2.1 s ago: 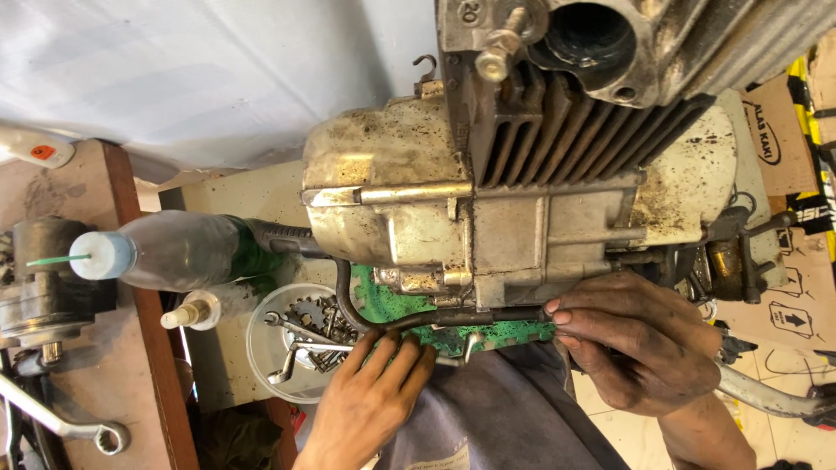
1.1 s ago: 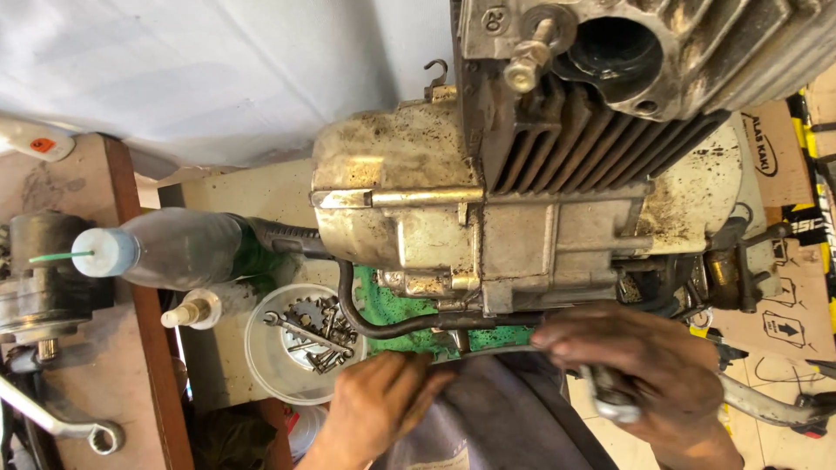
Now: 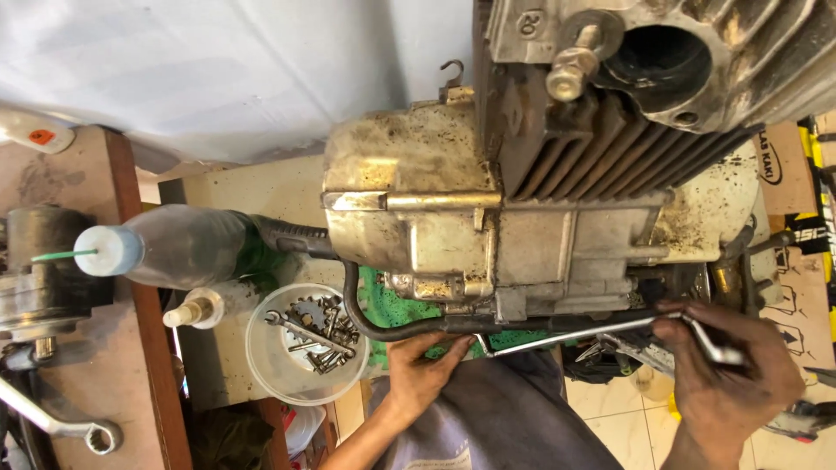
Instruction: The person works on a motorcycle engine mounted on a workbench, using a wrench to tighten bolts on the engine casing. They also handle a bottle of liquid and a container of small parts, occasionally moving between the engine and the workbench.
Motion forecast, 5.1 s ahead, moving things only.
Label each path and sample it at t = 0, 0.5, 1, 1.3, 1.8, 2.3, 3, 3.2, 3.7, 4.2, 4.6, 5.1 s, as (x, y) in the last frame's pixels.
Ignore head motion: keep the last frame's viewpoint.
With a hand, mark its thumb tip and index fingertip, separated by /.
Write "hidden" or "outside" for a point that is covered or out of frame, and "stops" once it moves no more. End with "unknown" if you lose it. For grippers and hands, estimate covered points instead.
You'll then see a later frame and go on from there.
long silver offset ring wrench: (607, 329) (611, 306) (601, 323) (578, 338) (547, 334) (408, 343) (391, 331) (392, 335) (402, 343) (385, 377) (610, 342) (607, 321)
left hand: (465, 338)/(462, 327) (465, 335)/(462, 329) (468, 336)/(465, 327) (468, 356)/(466, 346) (472, 346)/(468, 336) (421, 332)/(423, 327) (394, 394)/(389, 390) (397, 388)/(393, 384) (402, 391)/(401, 385) (439, 371)/(441, 362) (464, 343)/(463, 330) (467, 341)/(463, 328)
right hand: (676, 310)/(696, 302) (670, 310)/(696, 310) (647, 321)/(686, 316) (597, 366)/(647, 339) (569, 392)/(591, 343) (414, 360)/(401, 322) (292, 370)/(298, 330) (297, 375)/(298, 338) (315, 386)/(323, 342) (379, 409)/(373, 382) (668, 346)/(686, 339) (674, 308)/(684, 311)

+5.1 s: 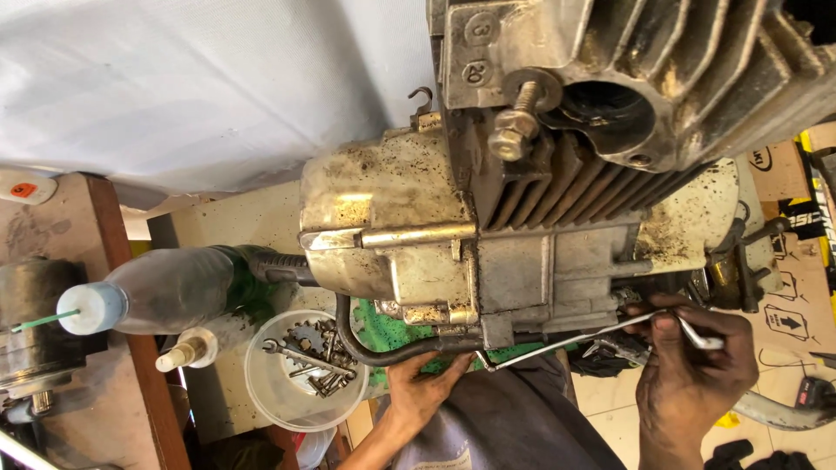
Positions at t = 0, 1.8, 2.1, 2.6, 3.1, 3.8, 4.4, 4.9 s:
long silver offset ring wrench: (598, 333) (381, 368) (381, 401) (595, 366) (592, 340) (600, 343) (453, 384) (378, 374)
left hand: (464, 358)/(459, 346) (447, 465)/(447, 451) (458, 391)/(456, 380) (462, 367)/(458, 356) (465, 363)/(460, 348) (464, 360)/(458, 349) (462, 381)/(453, 368) unknown
right hand: (662, 317)/(674, 318) (295, 406)/(293, 377) (332, 448)/(319, 423) (680, 365)/(694, 360) (659, 319)/(672, 331) (672, 329)/(695, 348) (455, 422)/(456, 373) (293, 435)/(281, 398)

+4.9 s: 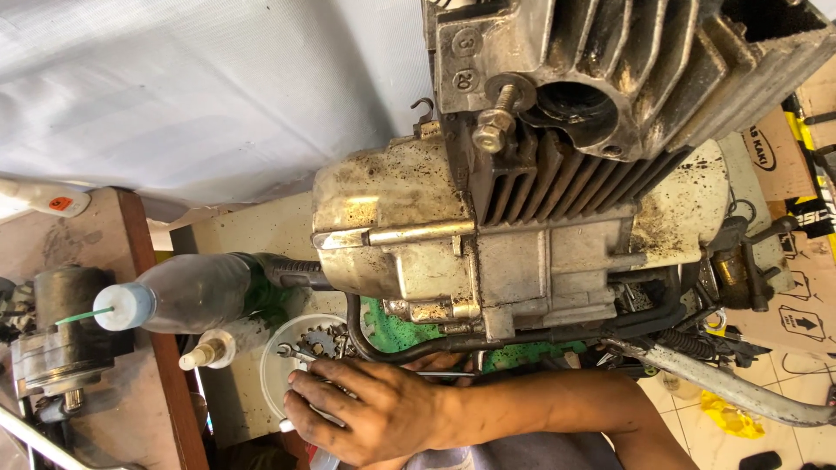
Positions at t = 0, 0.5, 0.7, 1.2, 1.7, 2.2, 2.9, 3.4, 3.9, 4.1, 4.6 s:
long silver offset ring wrench: (389, 375) (392, 390) (442, 412) (599, 355) (610, 367) (606, 346) (453, 431) (393, 418) (582, 383) (606, 348) (608, 339)
right hand: (309, 434)/(297, 397) (319, 452)/(309, 418) outside/(437, 462) (665, 349)/(697, 353) (678, 362)/(712, 371) (669, 336)/(695, 336) (423, 461)/(417, 448) (337, 457)/(323, 438) (601, 381)/(630, 375) (663, 336)/(722, 335) (656, 326)/(698, 332)

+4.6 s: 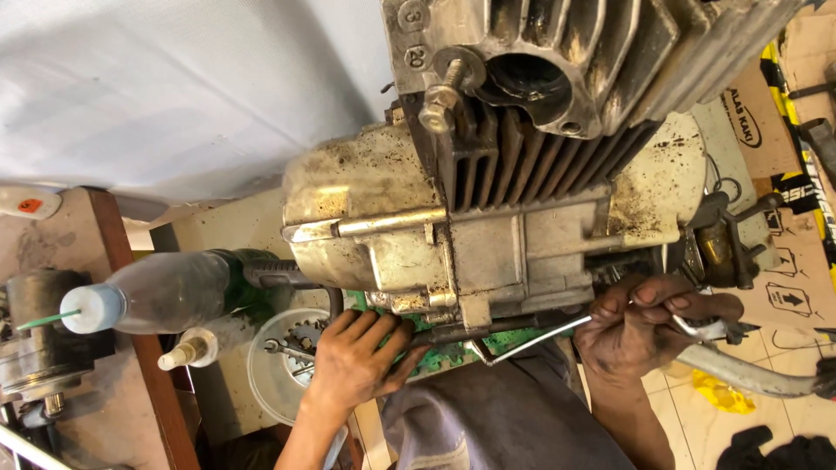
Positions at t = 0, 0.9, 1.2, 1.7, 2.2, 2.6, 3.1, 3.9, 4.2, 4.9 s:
long silver offset ring wrench: (590, 319) (560, 339) (505, 356) (435, 333) (437, 336) (436, 328) (440, 334) (442, 337) (437, 330) (444, 332)
short steel bolt: hidden hidden hidden hidden hidden hidden hidden hidden (485, 381) (477, 352)
left hand: (422, 347)/(406, 333) (448, 383)/(436, 360) (469, 384)/(454, 358) (409, 362)/(408, 363) (415, 363)/(411, 349) (412, 347)/(410, 335) (411, 348)/(414, 332) (414, 349)/(416, 333) (408, 348)/(410, 332) (425, 355)/(420, 342)
right hand: (636, 304)/(677, 308) (601, 338)/(630, 323) (529, 354)/(561, 342) (531, 364)/(548, 345) (475, 354)/(468, 348) (471, 355)/(464, 347) (473, 357)/(470, 349) (472, 356)/(461, 349) (496, 344)/(461, 352) (472, 371)/(476, 359)

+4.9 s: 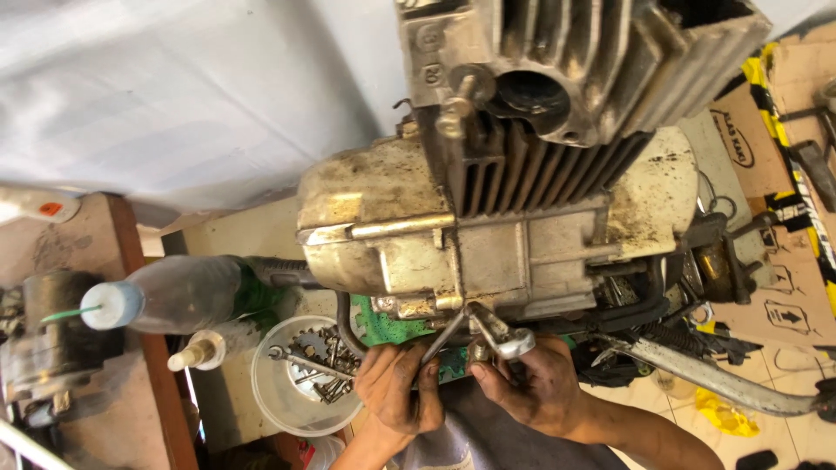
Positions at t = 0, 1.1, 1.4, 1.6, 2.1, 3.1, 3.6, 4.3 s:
long silver offset ring wrench: (447, 334) (543, 373) (455, 411) (425, 416) (314, 386) (453, 375) (564, 378) (657, 357)
short steel bolt: (479, 352) (472, 416) hidden hidden hidden hidden hidden hidden
left hand: (427, 357)/(423, 344) (481, 436)/(476, 401) (462, 415)/(443, 390) (434, 411)/(402, 388) (305, 405)/(285, 395) (359, 386)/(355, 381) (497, 392)/(498, 379) (524, 349)/(532, 359)
right hand: (474, 373)/(477, 362) (502, 385)/(491, 370) (470, 389)/(473, 370) (451, 396)/(448, 369) (342, 407)/(323, 385) (476, 387)/(469, 360) (565, 389)/(564, 354) (643, 384)/(607, 354)

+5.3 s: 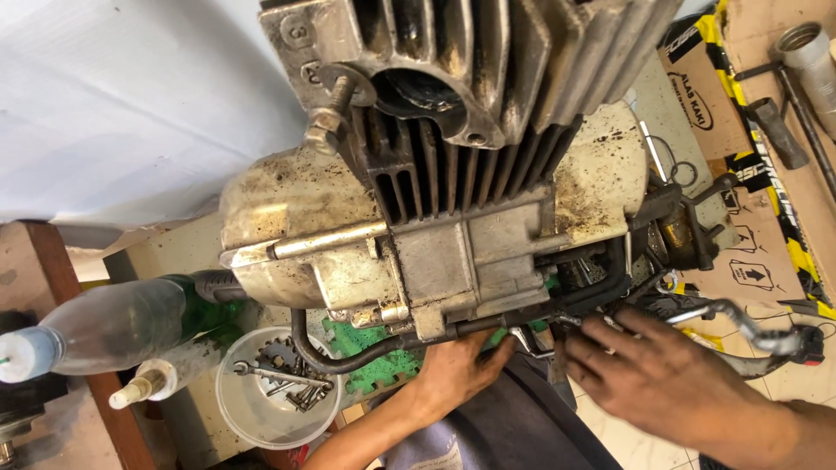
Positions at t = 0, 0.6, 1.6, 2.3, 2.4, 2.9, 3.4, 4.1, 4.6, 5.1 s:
long silver offset ring wrench: (647, 326) (630, 313) (643, 328) (641, 329) (654, 332) (570, 341) (636, 322) (647, 319) (642, 315) (633, 312)
left hand: (505, 343)/(501, 325) (503, 346)/(499, 338) (504, 348)/(502, 339) (507, 344)/(505, 329) (508, 345)/(504, 330) (499, 343)/(498, 329) (511, 346)/(496, 332) (497, 359)/(497, 335) (506, 357)/(509, 342) (503, 346)/(502, 333)
right hand: (613, 373)/(571, 352) (620, 359)/(573, 325) (628, 369)/(587, 343) (627, 378)/(572, 346) (626, 371)/(581, 340) (576, 378)/(532, 350) (624, 368)/(577, 335) (613, 362)/(576, 336) (628, 373)/(589, 335) (625, 351)/(578, 320)

